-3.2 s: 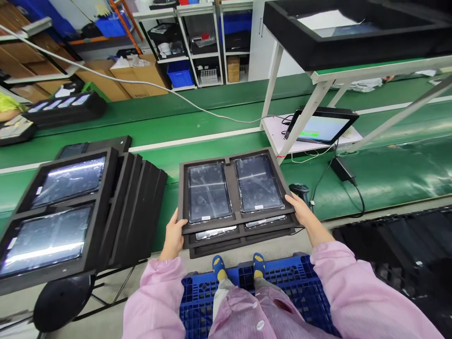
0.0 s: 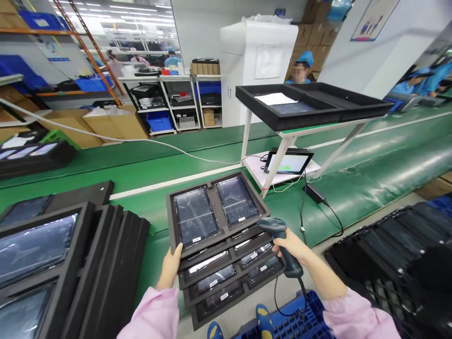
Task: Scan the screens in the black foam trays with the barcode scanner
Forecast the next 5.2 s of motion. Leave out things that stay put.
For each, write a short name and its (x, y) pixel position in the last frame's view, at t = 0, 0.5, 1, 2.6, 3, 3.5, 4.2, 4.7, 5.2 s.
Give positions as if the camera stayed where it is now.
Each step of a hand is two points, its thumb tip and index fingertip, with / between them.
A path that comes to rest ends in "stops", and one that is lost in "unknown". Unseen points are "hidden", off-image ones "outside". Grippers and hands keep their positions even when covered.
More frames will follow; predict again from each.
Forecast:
handheld barcode scanner: (281, 241) (262, 233) (260, 235) (222, 275) (223, 280) (222, 277) (256, 260) (265, 251) (267, 247)
left hand: (180, 244)/(178, 246) (182, 244)/(181, 244) (185, 243)/(180, 242) (188, 245)/(182, 244) (188, 245)/(180, 245) (187, 245)/(181, 245) (185, 243)/(181, 243) (184, 242)/(181, 243) (189, 246)/(182, 237)
right hand: (275, 242)/(275, 233) (257, 236)/(257, 225) (255, 239)/(256, 228) (215, 277)/(220, 265) (217, 285)/(219, 267) (217, 284)/(220, 262) (250, 266)/(252, 250) (263, 257)/(262, 238) (266, 255)/(265, 235)

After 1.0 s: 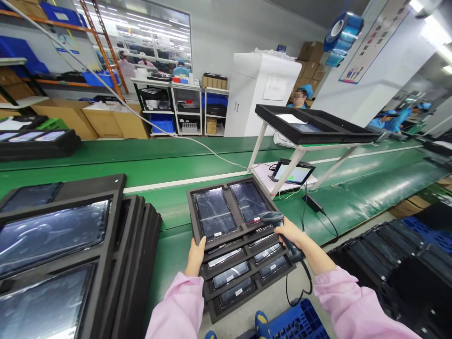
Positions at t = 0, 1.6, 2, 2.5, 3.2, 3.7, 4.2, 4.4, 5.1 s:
black foam tray with two screens: (242, 242) (242, 242) (242, 242) (242, 242) (242, 242) (242, 242) (242, 242) (242, 242) (247, 231)
handheld barcode scanner: (280, 229) (248, 262) (247, 267) (246, 265) (273, 254) (281, 245) (283, 242) (283, 242) (283, 238)
left hand: (203, 237)/(195, 237) (205, 239)/(196, 240) (206, 239)/(196, 240) (205, 239)/(196, 240) (204, 237)/(197, 238) (203, 236)/(197, 238) (209, 238)/(202, 231) (219, 257)/(218, 237) (214, 250)/(214, 229)
right hand: (276, 231)/(275, 223) (241, 264)/(243, 255) (242, 272)/(242, 258) (242, 271)/(241, 253) (268, 259)/(268, 245) (280, 250)/(276, 235) (283, 249)/(279, 232) (283, 249)/(279, 232) (283, 245)/(279, 229)

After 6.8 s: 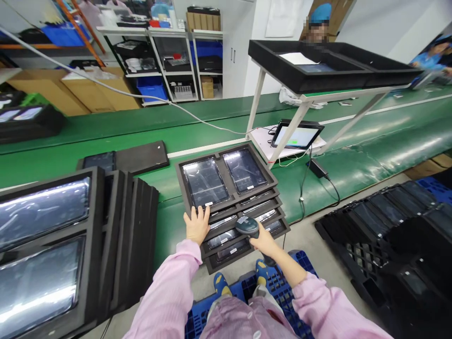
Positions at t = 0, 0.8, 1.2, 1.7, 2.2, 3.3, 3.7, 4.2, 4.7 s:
handheld barcode scanner: (251, 232) (245, 236) (239, 258) (273, 234) (280, 229) (281, 250) (249, 270) (252, 267) (298, 207)
right hand: (253, 240)/(252, 221) (244, 248)/(244, 232) (239, 267)/(240, 247) (271, 242)/(270, 227) (280, 238)/(278, 221) (282, 261)/(276, 245) (250, 282)/(245, 262) (253, 280)/(249, 258) (294, 208)/(296, 204)

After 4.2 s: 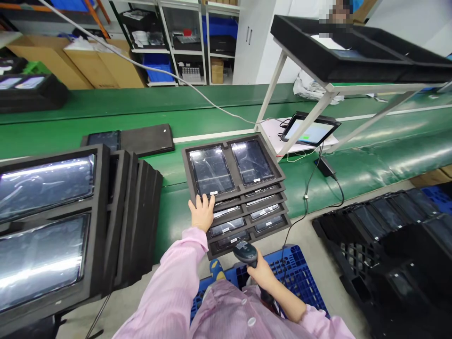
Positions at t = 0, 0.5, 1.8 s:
black foam tray with two screens: (232, 167) (232, 167) (237, 178)
handheld barcode scanner: (249, 258) (300, 204) (294, 185)
left hand: (208, 212)/(211, 197) (209, 207)/(204, 198) (197, 211)/(199, 206)
right hand: (249, 270)/(247, 249) (296, 205)/(297, 201) (276, 183)/(275, 179)

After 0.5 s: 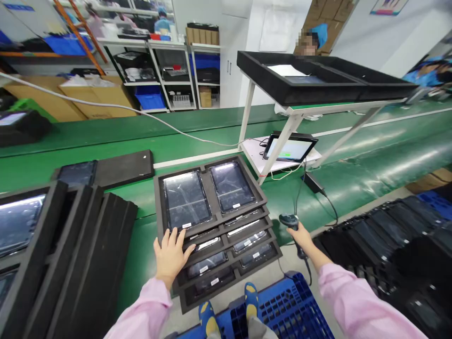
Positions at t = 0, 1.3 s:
black foam tray with two screens: (210, 195) (216, 207)
black foam tray with two screens: (221, 230) (226, 238)
handheld barcode scanner: (293, 229) (283, 207)
left hand: (188, 243)/(182, 232) (171, 250)/(175, 243)
right hand: (288, 230)/(290, 225) (263, 207)/(263, 201)

